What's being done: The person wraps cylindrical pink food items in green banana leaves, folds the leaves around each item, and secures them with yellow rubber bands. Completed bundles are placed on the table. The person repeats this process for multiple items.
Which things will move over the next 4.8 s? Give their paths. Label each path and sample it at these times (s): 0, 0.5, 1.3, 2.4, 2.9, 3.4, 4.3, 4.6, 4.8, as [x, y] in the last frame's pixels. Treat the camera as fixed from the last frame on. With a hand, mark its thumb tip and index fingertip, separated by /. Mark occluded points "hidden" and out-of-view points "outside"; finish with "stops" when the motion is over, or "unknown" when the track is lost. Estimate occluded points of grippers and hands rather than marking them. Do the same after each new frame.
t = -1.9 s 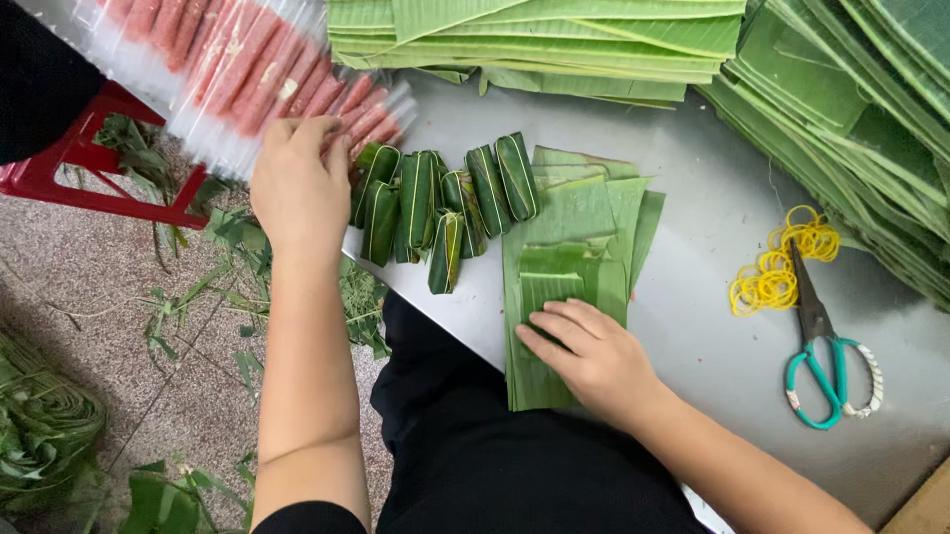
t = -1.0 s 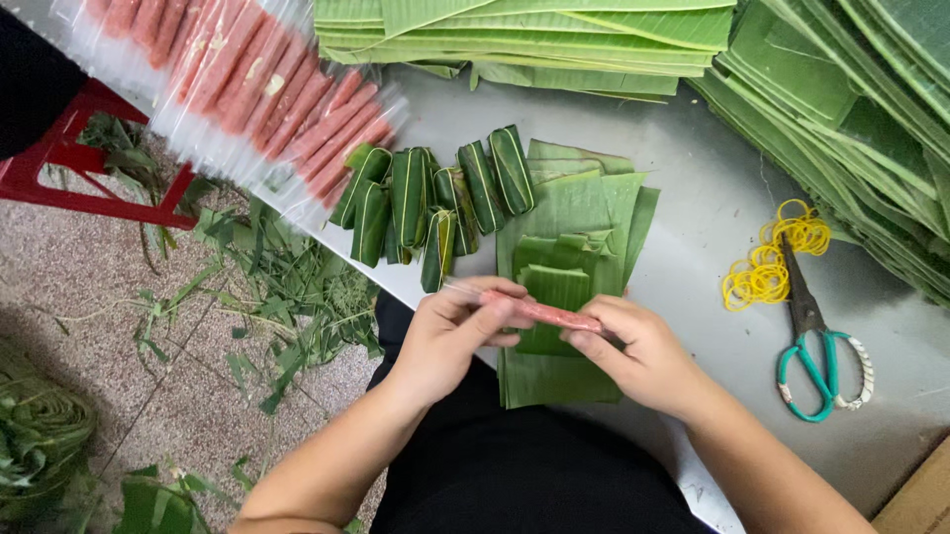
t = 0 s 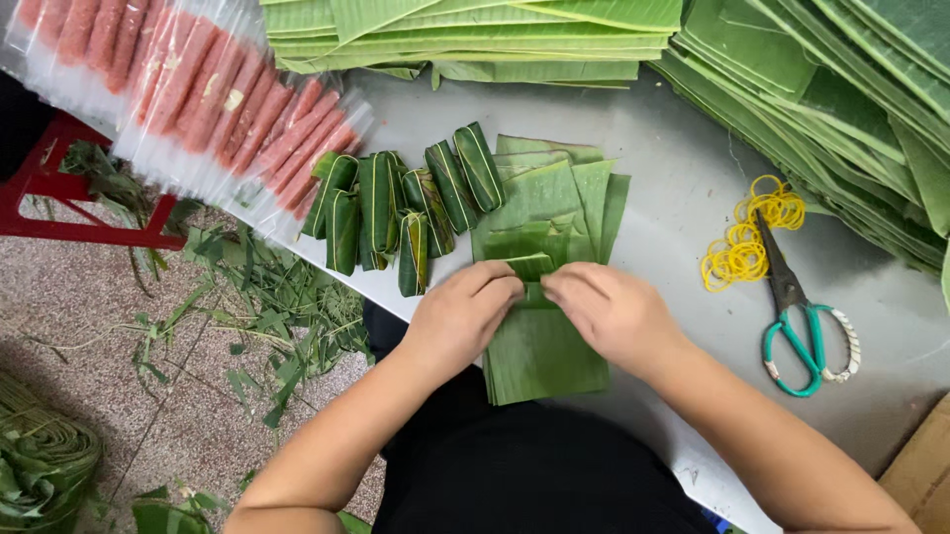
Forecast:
small banana leaf pieces: [531, 270] [534, 267] [536, 314] hidden hidden hidden hidden hidden hidden
banana leaf wrapper: [537, 323] [537, 323] [539, 267] [535, 251] [527, 240] [523, 306] [545, 332] [547, 358] [561, 369]
left hand: [518, 308]/[518, 290] [520, 301]/[513, 275] [526, 390]/[536, 365] [526, 309]/[526, 286] [498, 275]/[514, 228] [545, 341]/[544, 289] [551, 392]/[540, 271] [544, 367]/[569, 298] [543, 379]/[581, 309]
right hand: [553, 300]/[548, 281] [566, 304]/[544, 280] [583, 399]/[553, 325] [554, 307]/[544, 273] [544, 270]/[535, 229] [558, 299]/[531, 259] [552, 399]/[542, 297] [557, 386]/[540, 322] [566, 380]/[548, 355]

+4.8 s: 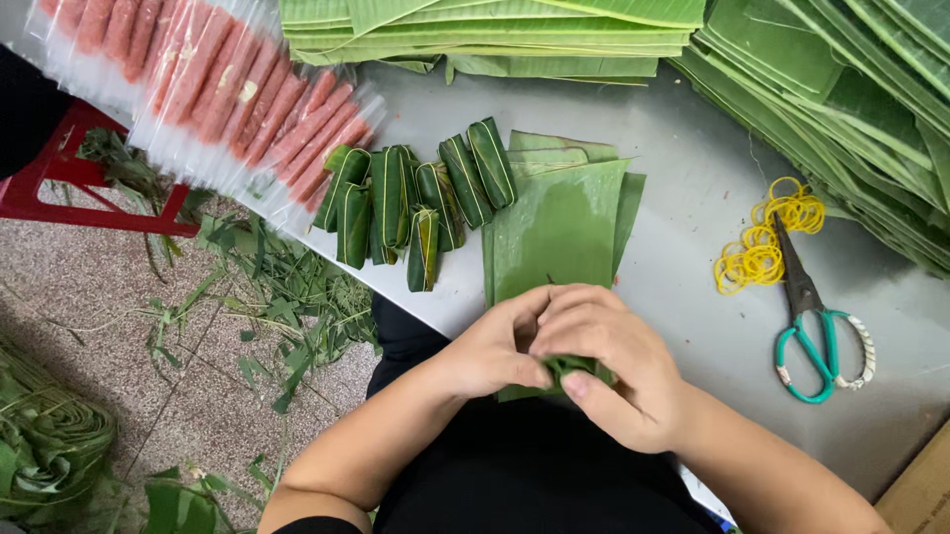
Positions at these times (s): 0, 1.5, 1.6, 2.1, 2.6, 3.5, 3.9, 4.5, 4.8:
banana leaf wrapper: [564, 368] [588, 367] [579, 367] [569, 355] [502, 343] [530, 298] [485, 300] [545, 317] [529, 366]
yellow rubber band: hidden hidden hidden [756, 255] [626, 303] [524, 300] [541, 317] [548, 317] [549, 361]
left hand: [546, 378]/[586, 307] [593, 416]/[577, 298] [579, 419]/[565, 294] [566, 420]/[562, 284] [465, 404]/[537, 279] [536, 358]/[543, 249] [519, 349]/[449, 235] [560, 382]/[537, 246] [511, 446]/[545, 299]
right hand: [569, 379]/[551, 353] [628, 305]/[595, 292] [674, 271]/[676, 251] [746, 264]/[750, 261] [628, 296]/[619, 294] [550, 360]/[548, 347] [669, 369]/[590, 344] [563, 359]/[550, 298] [570, 314]/[542, 323]

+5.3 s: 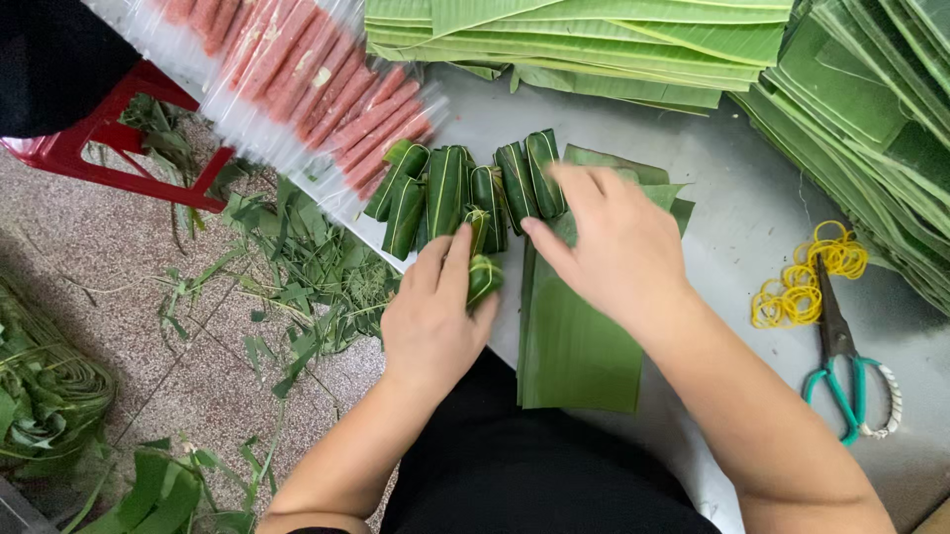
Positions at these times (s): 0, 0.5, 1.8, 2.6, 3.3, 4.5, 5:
banana leaf wrapper: [481, 279] [463, 299] hidden hidden hidden hidden hidden
bunch of leaf-wrapped rolls: [463, 196] [457, 200] [573, 252] [604, 320] [594, 310] [436, 348] [436, 343]
yellow rubber band: [484, 276] [463, 297] hidden hidden hidden hidden hidden
left hand: [495, 294]/[467, 225] [478, 288]/[461, 235] [572, 372]/[506, 172] [585, 407]/[577, 239] [575, 392]/[576, 240] [486, 383]/[383, 321] [487, 380]/[383, 312]
right hand: [530, 230]/[552, 179] [527, 182]/[562, 74] [585, 367]/[641, 167] [602, 427]/[688, 264] [579, 375]/[643, 238] [845, 240]/[849, 228] [887, 257]/[891, 262]

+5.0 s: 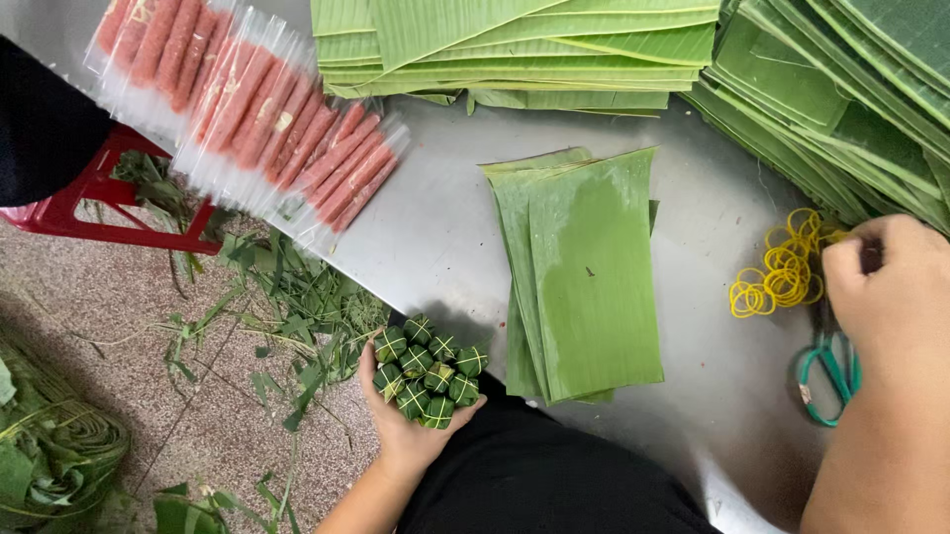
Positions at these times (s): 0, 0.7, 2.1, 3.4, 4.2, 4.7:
bunch of leaf-wrapped rolls: [426, 372] [431, 375] [439, 364] [443, 339] [430, 370] [418, 357]
yellow rubber band: [836, 237] [716, 215] hidden [353, 381] [372, 346] [438, 405]
left hand: [480, 404]/[371, 346] [481, 404]/[372, 348] [483, 402]/[375, 334] [424, 357]/[394, 317] [481, 387]/[379, 338] [467, 383]/[377, 341]
right hand: [852, 246]/[857, 251] [742, 228]/[736, 216] [794, 264]/[790, 239] [356, 494]/[366, 450] [398, 315]/[394, 304] [484, 359]/[447, 340]

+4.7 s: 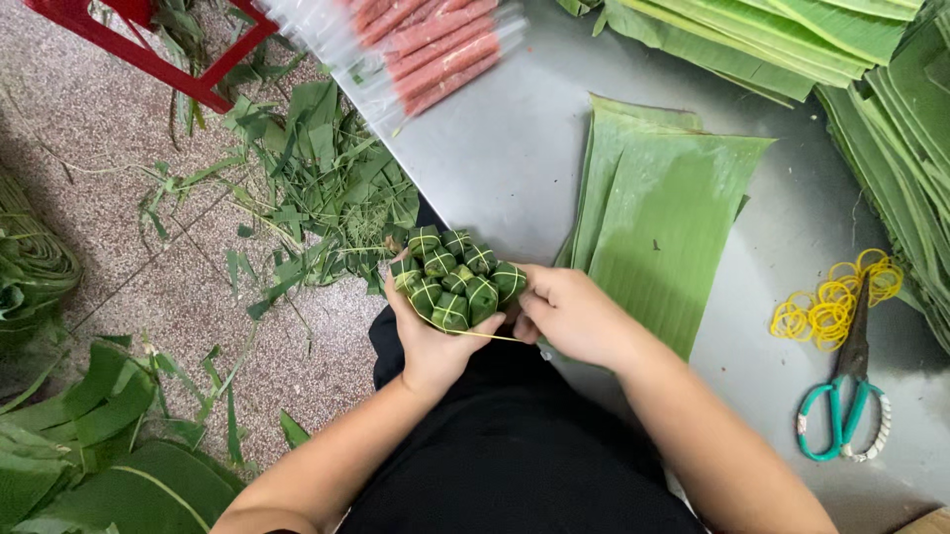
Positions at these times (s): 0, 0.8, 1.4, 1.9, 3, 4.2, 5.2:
bunch of leaf-wrapped rolls: [454, 277] [521, 210] [532, 208] [545, 219] [520, 222] hidden hidden
left hand: [501, 316]/[412, 251] [481, 270]/[491, 228] [536, 246]/[505, 201] [542, 271]/[571, 165] [513, 270]/[495, 169] [562, 201]/[566, 163] [574, 73]/[567, 76]
right hand: [522, 297]/[486, 269] [581, 242]/[558, 209] [572, 256]/[564, 200] [567, 261]/[601, 254] [542, 279]/[547, 157] [854, 312]/[939, 287] [727, 241]/[683, 227]

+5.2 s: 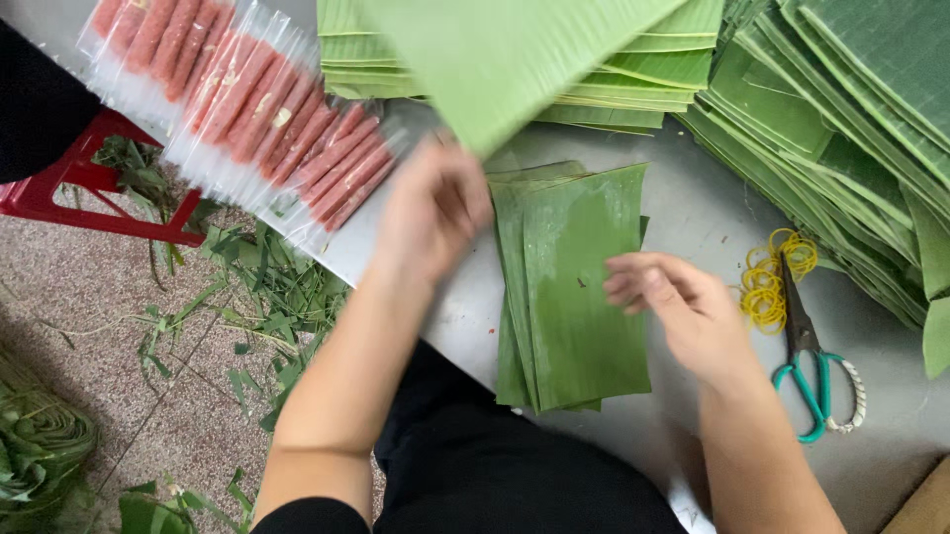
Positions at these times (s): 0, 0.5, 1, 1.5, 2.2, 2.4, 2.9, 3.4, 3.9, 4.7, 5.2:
large pale banana leaf: [505, 52] [549, 184] [525, 272] [557, 240] [498, 228] [469, 236] [406, 222] [335, 231] [319, 229] [541, 359] [503, 283]
torn banana leaf piece: hidden hidden hidden hidden hidden [542, 270] [542, 270] [542, 270] [542, 270] [542, 270] [562, 270]
small stack of banana leaf sheets: [573, 285] [573, 285] [573, 285] [573, 285] [573, 285] [573, 285] [573, 285] [573, 285] [573, 285] [573, 285] [620, 254]
thin pale leaf rib strip: hidden hidden hidden hidden hidden hidden [559, 323] [640, 337] [751, 357] [372, 442] [368, 440]
left hand: [458, 153]/[457, 153] [440, 250]/[456, 227] [507, 279]/[491, 212] [507, 269]/[522, 253] [495, 267]/[505, 240] [424, 226]/[445, 212] [417, 218]/[448, 210] [334, 221]/[346, 187] [333, 221]/[356, 203] [514, 295]/[550, 301] [485, 251]/[500, 243]
right hand: [637, 268]/[604, 258] [585, 260]/[561, 250] [912, 330]/[878, 344] [582, 321]/[570, 312] [570, 317]/[562, 305] [697, 285]/[657, 337] [588, 331]/[570, 338] unknown

